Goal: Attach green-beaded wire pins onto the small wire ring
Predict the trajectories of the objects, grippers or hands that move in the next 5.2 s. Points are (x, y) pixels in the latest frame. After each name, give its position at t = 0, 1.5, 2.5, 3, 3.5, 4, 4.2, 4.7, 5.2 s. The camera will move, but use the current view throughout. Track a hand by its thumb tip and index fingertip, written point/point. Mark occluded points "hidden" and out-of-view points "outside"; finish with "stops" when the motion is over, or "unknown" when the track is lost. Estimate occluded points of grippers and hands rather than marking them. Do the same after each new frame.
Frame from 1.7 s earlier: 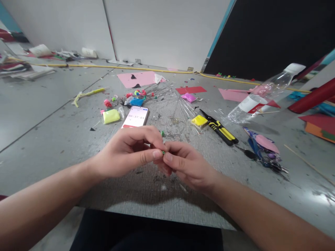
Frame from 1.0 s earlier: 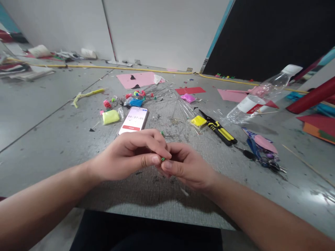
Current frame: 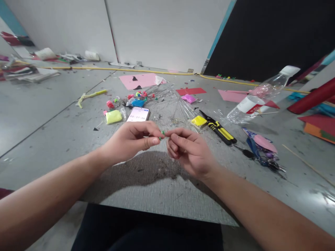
small green bead piece: (160, 138) (163, 160) (163, 160) (163, 160) (163, 160) (163, 160) (163, 160) hidden hidden
left hand: (161, 141)/(163, 142) (154, 145)/(154, 141) (159, 145)/(159, 143) (158, 146)/(164, 142) (160, 144)/(156, 145) (159, 143)/(165, 145) (162, 143)/(161, 150) (161, 141)/(162, 138) (161, 141)/(164, 140)
right hand: (171, 136)/(167, 135) (161, 141)/(161, 140) (161, 142)/(158, 142) (163, 142)/(161, 143) (163, 147)/(158, 146) (161, 143)/(162, 147) (161, 141)/(163, 145) (163, 143)/(160, 142) (164, 142)/(162, 142)

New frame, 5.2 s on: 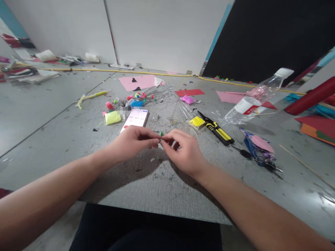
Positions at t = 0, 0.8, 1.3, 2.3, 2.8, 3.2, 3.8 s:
left hand: (159, 142)/(162, 140) (158, 142)/(160, 141) (155, 150)/(158, 150) (159, 147)/(160, 152) (158, 150)/(160, 152) (155, 152)/(159, 150) (155, 147)/(157, 146)
right hand: (162, 142)/(160, 143) (172, 136)/(174, 148) (164, 145)/(167, 147) (161, 149)/(156, 149) (160, 149)/(159, 151) (165, 142)/(166, 142) (160, 144)/(160, 144)

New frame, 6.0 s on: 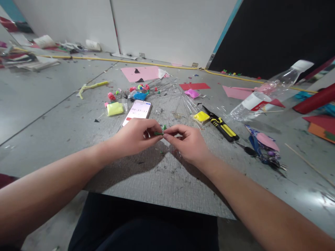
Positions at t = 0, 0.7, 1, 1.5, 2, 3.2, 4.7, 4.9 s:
left hand: (161, 137)/(160, 137) (159, 138)/(159, 138) (160, 137)/(160, 136) (158, 140)/(159, 141) (162, 138)/(162, 144) (159, 143)/(156, 148) (162, 152)/(165, 155) (163, 141)/(166, 143)
right hand: (163, 135)/(163, 134) (164, 135)/(168, 135) (166, 129)/(167, 131) (163, 133)/(166, 136) (162, 140)/(159, 140) (160, 143)/(162, 140) (181, 122)/(174, 135) (192, 115)/(180, 134)

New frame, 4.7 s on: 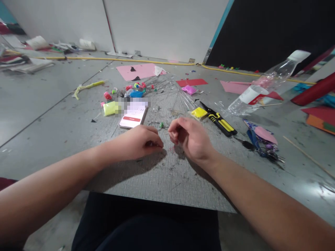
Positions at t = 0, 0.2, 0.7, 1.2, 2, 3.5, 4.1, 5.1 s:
small green bead piece: hidden hidden (159, 135) (162, 137) (163, 137) (160, 143) hidden (164, 156)
left hand: (160, 150)/(163, 152) (160, 138)/(163, 140) (159, 137)/(160, 137) (162, 138)/(165, 138) (163, 139)/(166, 138) (160, 147)/(167, 147) (155, 153)/(164, 160) (156, 135)/(156, 133)
right hand: (176, 118)/(170, 132) (187, 111)/(176, 131) (166, 139)/(158, 148) (163, 138)/(162, 144) (163, 140)/(162, 142) (157, 154)/(166, 160) (172, 121)/(172, 130) (163, 133)/(161, 135)

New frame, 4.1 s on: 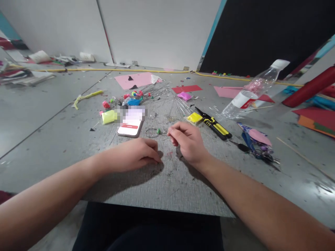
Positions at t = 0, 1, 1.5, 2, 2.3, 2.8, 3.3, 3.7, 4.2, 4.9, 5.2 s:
left hand: (153, 160)/(162, 167) (154, 142)/(154, 140) (156, 143)/(156, 143) (153, 146)/(155, 147) (156, 142)/(156, 140) (157, 145)/(156, 151) (156, 146)/(156, 150) (156, 147)/(156, 151) (155, 147)/(152, 153) (154, 148)/(155, 151) (164, 163)/(158, 163)
right hand: (169, 128)/(169, 137) (160, 140)/(159, 142) (158, 143)/(160, 147) (159, 138)/(158, 142) (154, 141)/(158, 147) (154, 147)/(151, 145) (161, 144)/(152, 144) (158, 145)/(153, 146) (157, 147)/(154, 147) (158, 140)/(159, 137) (164, 131)/(165, 136)

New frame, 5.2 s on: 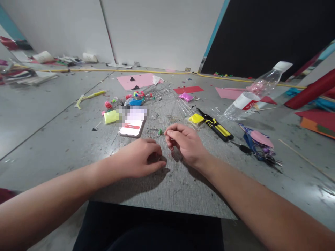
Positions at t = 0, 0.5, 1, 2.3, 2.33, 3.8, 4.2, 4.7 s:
left hand: (165, 163)/(159, 163) (163, 166)/(159, 167) (161, 164)/(162, 168) (163, 164)/(164, 168) (163, 164)/(164, 168) (162, 145)/(159, 139) (161, 142)/(158, 139) (160, 150)/(159, 142)
right hand: (166, 132)/(166, 136) (164, 130)/(163, 134) (165, 130)/(165, 136) (162, 133)/(163, 139) (162, 133)/(163, 139) (167, 143)/(167, 155) (167, 143)/(167, 156) (165, 148)/(165, 156)

